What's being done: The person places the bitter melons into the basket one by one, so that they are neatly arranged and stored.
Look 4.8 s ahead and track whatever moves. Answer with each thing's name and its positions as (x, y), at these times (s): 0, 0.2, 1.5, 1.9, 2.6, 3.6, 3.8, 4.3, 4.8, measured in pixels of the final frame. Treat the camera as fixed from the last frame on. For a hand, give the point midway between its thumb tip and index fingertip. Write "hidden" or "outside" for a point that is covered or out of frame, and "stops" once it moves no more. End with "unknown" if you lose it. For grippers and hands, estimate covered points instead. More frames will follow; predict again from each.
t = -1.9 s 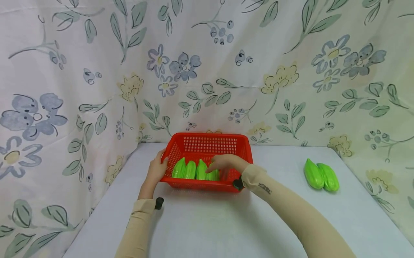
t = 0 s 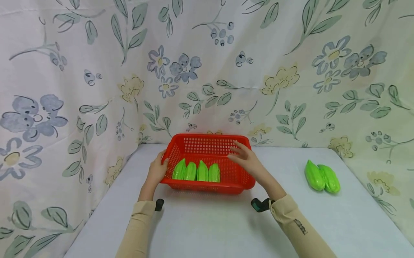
right hand: (231, 149) (237, 148) (283, 150) (298, 153) (319, 157) (318, 164) (318, 165) stops

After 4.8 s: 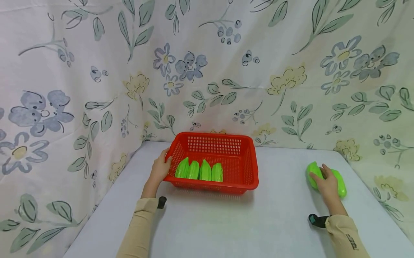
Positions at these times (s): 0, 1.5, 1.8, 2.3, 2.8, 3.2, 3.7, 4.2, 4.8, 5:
green bitter melon: (314, 176) (291, 154) (285, 152) (277, 148) (268, 144) (258, 143) (245, 145) (236, 148) (231, 157) (230, 160)
right hand: (320, 168) (297, 147) (291, 145) (282, 142) (272, 138) (261, 137) (248, 138) (237, 141) (229, 149) (226, 153)

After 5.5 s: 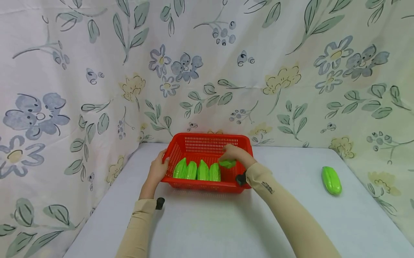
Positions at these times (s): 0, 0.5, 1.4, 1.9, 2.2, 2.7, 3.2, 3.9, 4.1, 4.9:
green bitter melon: (227, 163) (227, 164) (225, 169) (226, 172) (230, 174) stops
right hand: (220, 160) (220, 163) (217, 164) (219, 163) (220, 163) (219, 160) (221, 157) (238, 148) (244, 148) (279, 150)

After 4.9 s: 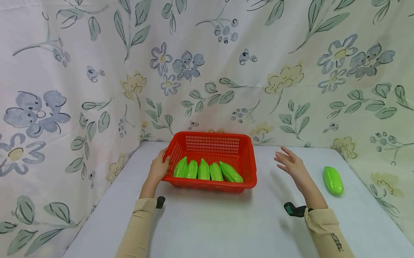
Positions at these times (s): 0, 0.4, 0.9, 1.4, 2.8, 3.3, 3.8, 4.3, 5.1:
green bitter melon: (333, 181) (333, 181) (333, 181) (333, 181) (335, 179) (335, 180) (330, 174) (318, 167) (297, 156)
right hand: (281, 150) (301, 154) (325, 157) (343, 166) (344, 176) (344, 176) (338, 171) (326, 164) (304, 153)

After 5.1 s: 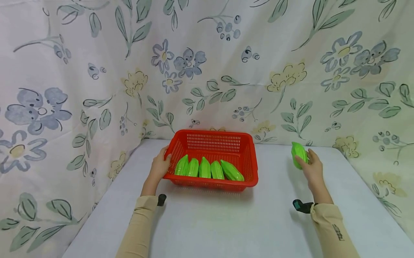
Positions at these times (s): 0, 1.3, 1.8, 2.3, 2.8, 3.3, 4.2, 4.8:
green bitter melon: (299, 155) (268, 142) (255, 142) (242, 144) (238, 153) (238, 158) (238, 166) (239, 165)
right hand: (305, 152) (273, 140) (258, 138) (245, 141) (237, 148) (236, 157) (234, 160) (237, 154)

